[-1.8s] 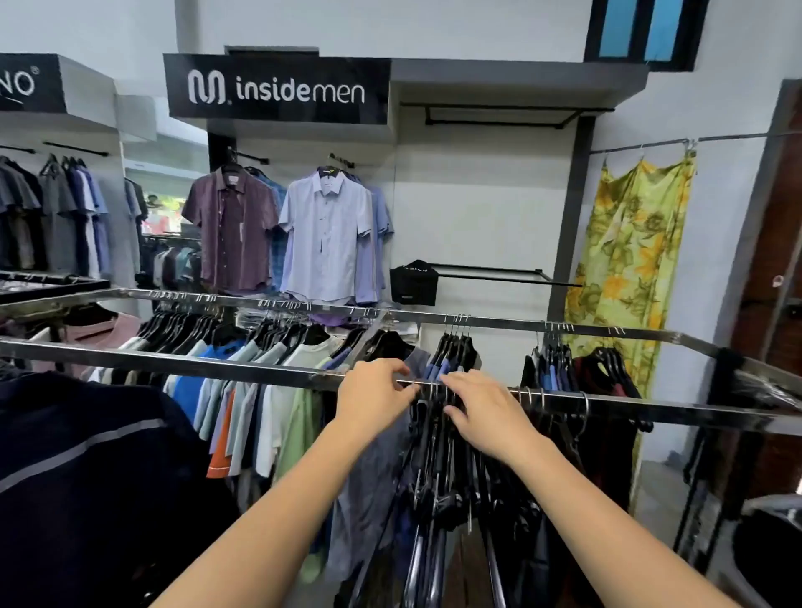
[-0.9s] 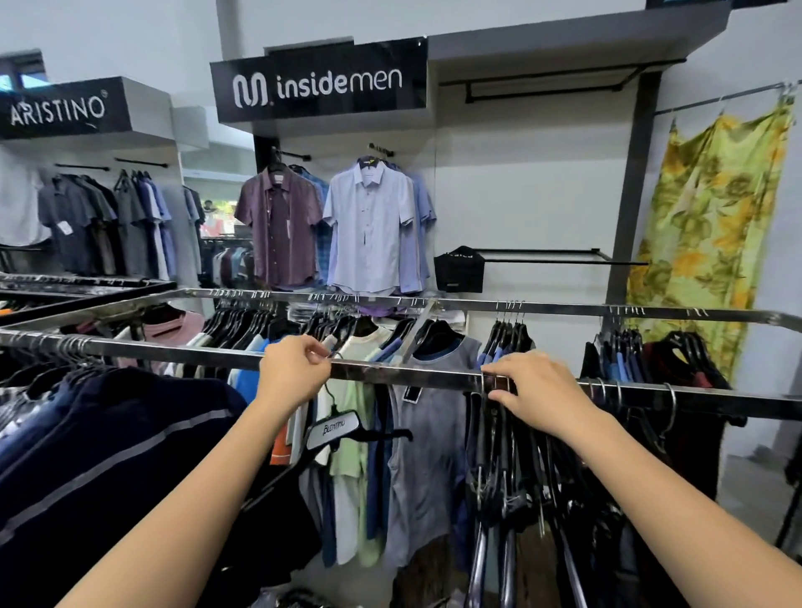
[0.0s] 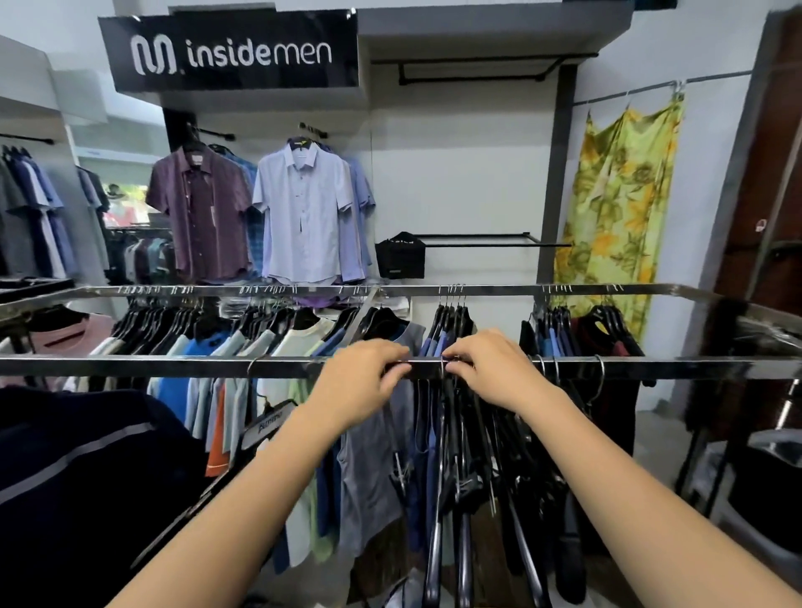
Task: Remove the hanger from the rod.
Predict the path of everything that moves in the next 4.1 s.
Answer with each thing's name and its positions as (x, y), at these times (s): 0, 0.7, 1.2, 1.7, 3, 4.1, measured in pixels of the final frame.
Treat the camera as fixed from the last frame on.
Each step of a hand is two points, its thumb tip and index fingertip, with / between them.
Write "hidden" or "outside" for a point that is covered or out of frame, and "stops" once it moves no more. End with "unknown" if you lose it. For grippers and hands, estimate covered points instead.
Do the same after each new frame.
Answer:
black clip hanger: (396, 445) (397, 454) (398, 462) stops
black suit hanger with crossbar: (436, 501) (438, 492) (343, 489) (204, 577) (297, 459) hidden
left hand: (407, 363)/(408, 352) (448, 368)/(441, 375) (348, 369)/(337, 386) (205, 462)/(181, 479) (298, 361)/(283, 383) (407, 368)/(406, 348)
right hand: (448, 362)/(440, 356) (458, 375)/(453, 351) (457, 376)/(464, 354) (321, 369)/(337, 355) (454, 342)/(451, 346) (490, 367)/(507, 378)

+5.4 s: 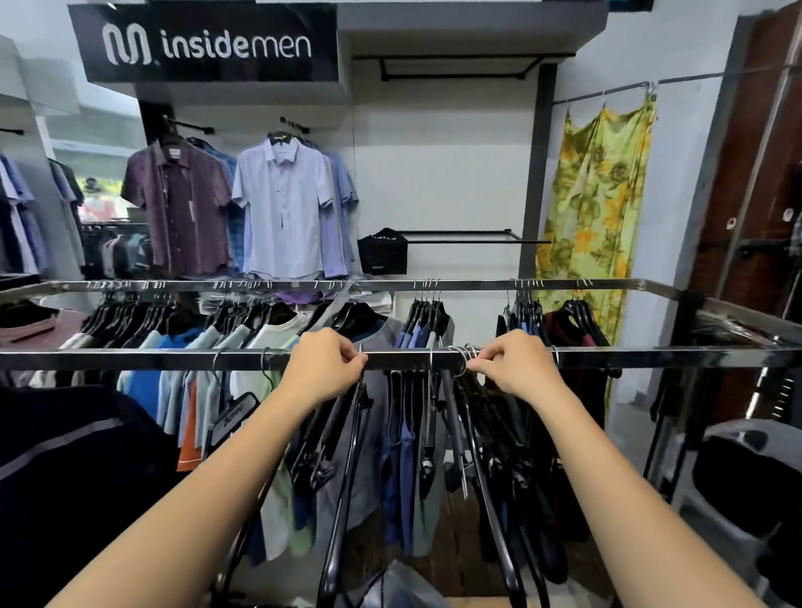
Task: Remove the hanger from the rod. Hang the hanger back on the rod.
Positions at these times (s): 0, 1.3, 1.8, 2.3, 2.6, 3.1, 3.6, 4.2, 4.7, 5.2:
black suit hanger with crossbar: (347, 483) (361, 480) (340, 493) (238, 485) (77, 431) outside outside (130, 459) (179, 436) (179, 436)
black Aristino suit hanger: (485, 489) (472, 483) (451, 501) (294, 486) (137, 445) outside outside (204, 465) (211, 449) (211, 449)
left hand: (365, 355)/(358, 372) (373, 353)/(366, 368) (363, 356)/(349, 376) (271, 350)/(259, 373) (117, 282)/(110, 308) outside outside (159, 348)/(150, 363) (207, 330)/(173, 351) (396, 323)/(381, 348)
right hand: (465, 361)/(479, 374) (475, 354)/(478, 367) (440, 371)/(447, 386) (279, 356)/(293, 374) (117, 301)/(140, 323) outside (24, 355)/(17, 374) (193, 352)/(198, 371) (205, 339)/(224, 366) (397, 331)/(405, 346)

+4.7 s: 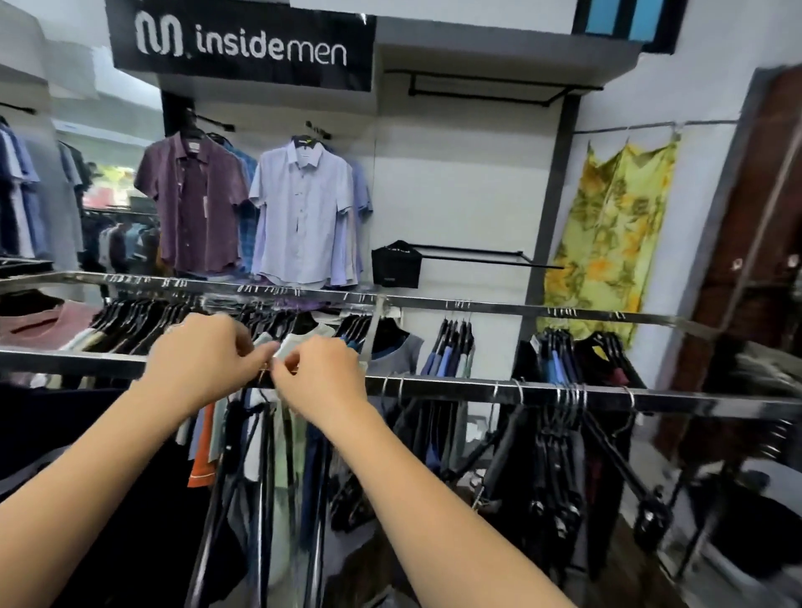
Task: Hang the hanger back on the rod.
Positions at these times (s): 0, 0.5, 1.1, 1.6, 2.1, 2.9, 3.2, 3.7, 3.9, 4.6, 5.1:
black Blentino hanger with white label: hidden hidden (793, 562) (793, 562) (793, 562) (793, 562) (766, 530) outside outside (375, 494) outside
wide dark gray hanger: hidden hidden (599, 537) (607, 525) (643, 526) (616, 521) (621, 525) (623, 528) (595, 529) (323, 441) outside
bunch of black clip hangers: hidden hidden (557, 488) (540, 474) (569, 487) (496, 504) (488, 466) stops
left hand: (282, 347)/(246, 368) (494, 358)/(472, 384) (587, 406)/(570, 419) (551, 406)/(549, 419) (608, 404)/(590, 413) (567, 398)/(551, 411) (602, 404)/(595, 416) (586, 385)/(579, 400) (565, 386)/(563, 406) (277, 229)/(275, 258) outside
right hand: (279, 357)/(298, 389) (492, 366)/(495, 383) (604, 415)/(606, 429) (611, 416)/(607, 423) (625, 412)/(625, 423) (608, 410)/(609, 423) (604, 405)/(604, 417) (603, 396)/(609, 408) (593, 399)/(600, 413) (319, 273)/(339, 305) outside

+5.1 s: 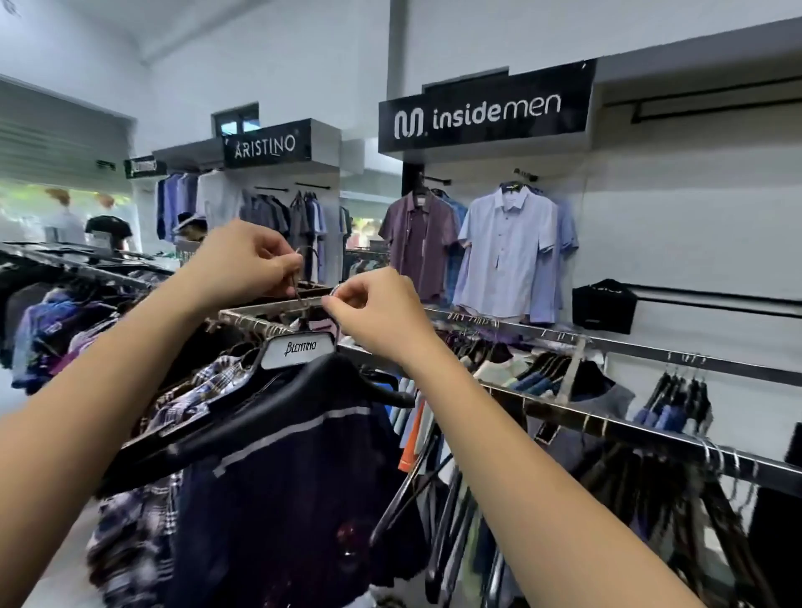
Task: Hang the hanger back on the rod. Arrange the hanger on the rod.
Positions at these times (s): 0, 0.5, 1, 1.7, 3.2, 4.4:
black Blentino hanger with white label: (288, 357) (302, 394) (380, 397) (392, 411) hidden (417, 432)
wide dark gray hanger: (313, 395) (335, 441) (406, 439) (411, 453) stops
bunch of black clip hangers: (704, 537) (704, 537) (704, 537) (704, 537) (704, 537) (749, 586)
left hand: (299, 257)/(294, 276) (321, 336)/(318, 346) (400, 358)/(397, 366) (401, 373)/(395, 383) (480, 396)/(487, 368) (699, 468)/(698, 435)
right hand: (328, 298)/(335, 321) (357, 359)/(360, 370) (425, 370)/(430, 384) (456, 414)/(455, 416) (469, 424)/(496, 374) (726, 498)/(749, 439)

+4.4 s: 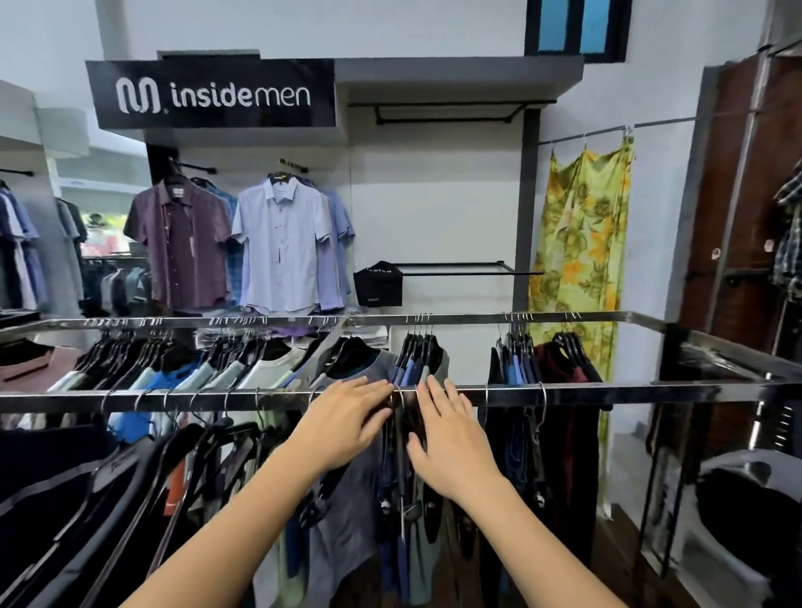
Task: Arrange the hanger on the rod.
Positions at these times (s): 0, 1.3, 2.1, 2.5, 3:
bunch of black clip hangers: (420, 489) (440, 478) (374, 491) stops
left hand: (388, 410)/(392, 383) (417, 406)/(415, 379) (379, 423)/(384, 378) (385, 433)/(384, 384) (376, 402)/(364, 378)
right hand: (409, 427)/(421, 375) (507, 416)/(539, 376) (410, 434)/(403, 381) (418, 434)/(413, 382) (408, 413)/(415, 379)

